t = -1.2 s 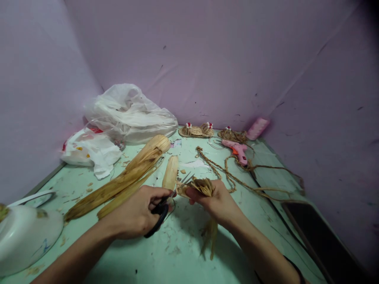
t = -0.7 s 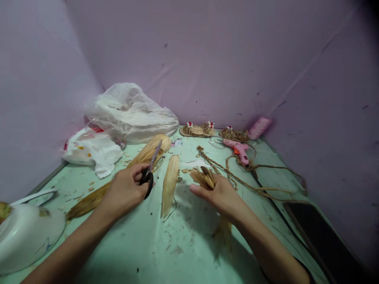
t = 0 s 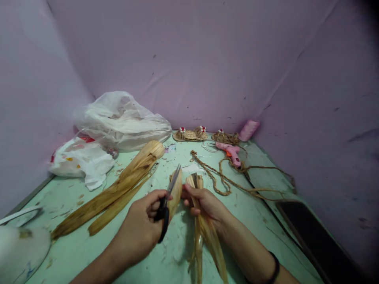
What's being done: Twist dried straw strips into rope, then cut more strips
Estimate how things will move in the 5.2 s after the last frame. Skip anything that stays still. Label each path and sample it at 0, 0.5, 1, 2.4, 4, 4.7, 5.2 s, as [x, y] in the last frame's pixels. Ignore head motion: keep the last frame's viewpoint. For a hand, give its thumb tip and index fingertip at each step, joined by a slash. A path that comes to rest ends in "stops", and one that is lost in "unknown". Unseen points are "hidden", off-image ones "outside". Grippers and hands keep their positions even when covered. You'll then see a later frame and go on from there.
black-handled scissors: [168, 197] [200, 248] [163, 196] [153, 189] [169, 209] [169, 212] [121, 167]
bundle of dried straw strips: [201, 221] [201, 209] [186, 224] [193, 231] [200, 219] [201, 220] [203, 221]
short pale husk strip: [175, 194] [186, 207] hidden hidden hidden hidden hidden
left hand: [176, 216]/[174, 200] [188, 273]/[198, 264] [175, 211]/[167, 196] [165, 202]/[158, 189] [173, 228]/[177, 219] [170, 233]/[178, 226] [127, 179]/[125, 167]
right hand: [184, 183]/[183, 189] [188, 183]/[183, 183] [172, 205]/[168, 200] [172, 205]/[175, 209] [182, 193]/[185, 200] [182, 195]/[188, 202] [188, 183]/[187, 187]

